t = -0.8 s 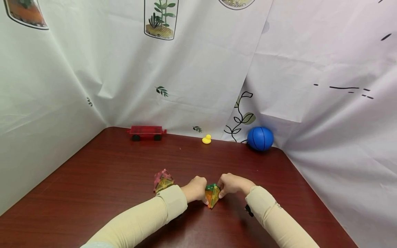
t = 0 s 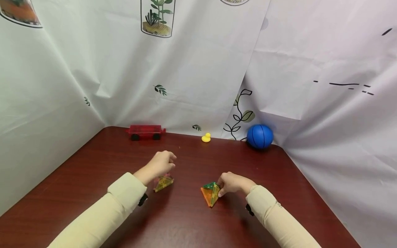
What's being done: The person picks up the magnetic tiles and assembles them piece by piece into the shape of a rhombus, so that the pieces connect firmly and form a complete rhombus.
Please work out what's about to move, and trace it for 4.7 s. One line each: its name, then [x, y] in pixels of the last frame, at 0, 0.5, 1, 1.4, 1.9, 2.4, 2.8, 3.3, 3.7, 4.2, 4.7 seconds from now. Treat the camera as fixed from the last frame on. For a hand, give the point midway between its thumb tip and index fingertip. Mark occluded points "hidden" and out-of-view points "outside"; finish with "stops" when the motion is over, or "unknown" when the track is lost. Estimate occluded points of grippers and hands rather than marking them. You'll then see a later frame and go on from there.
pink and yellow magnetic tile pyramid: [163, 183] [163, 181] [164, 181] [168, 183] [174, 184] [181, 185] [186, 186] stops
green, orange and yellow magnetic tile pyramid: [210, 194] [210, 194] [209, 193] [208, 191] [205, 190] [202, 187] [198, 187] stops
left hand: [172, 164] [152, 174] [155, 179] [161, 183] [166, 186] [174, 188] [179, 189] stops
right hand: [216, 196] [214, 196] [214, 196] [213, 195] [209, 193] [204, 192] [200, 191] [196, 186] [200, 189] [202, 187] [201, 182]

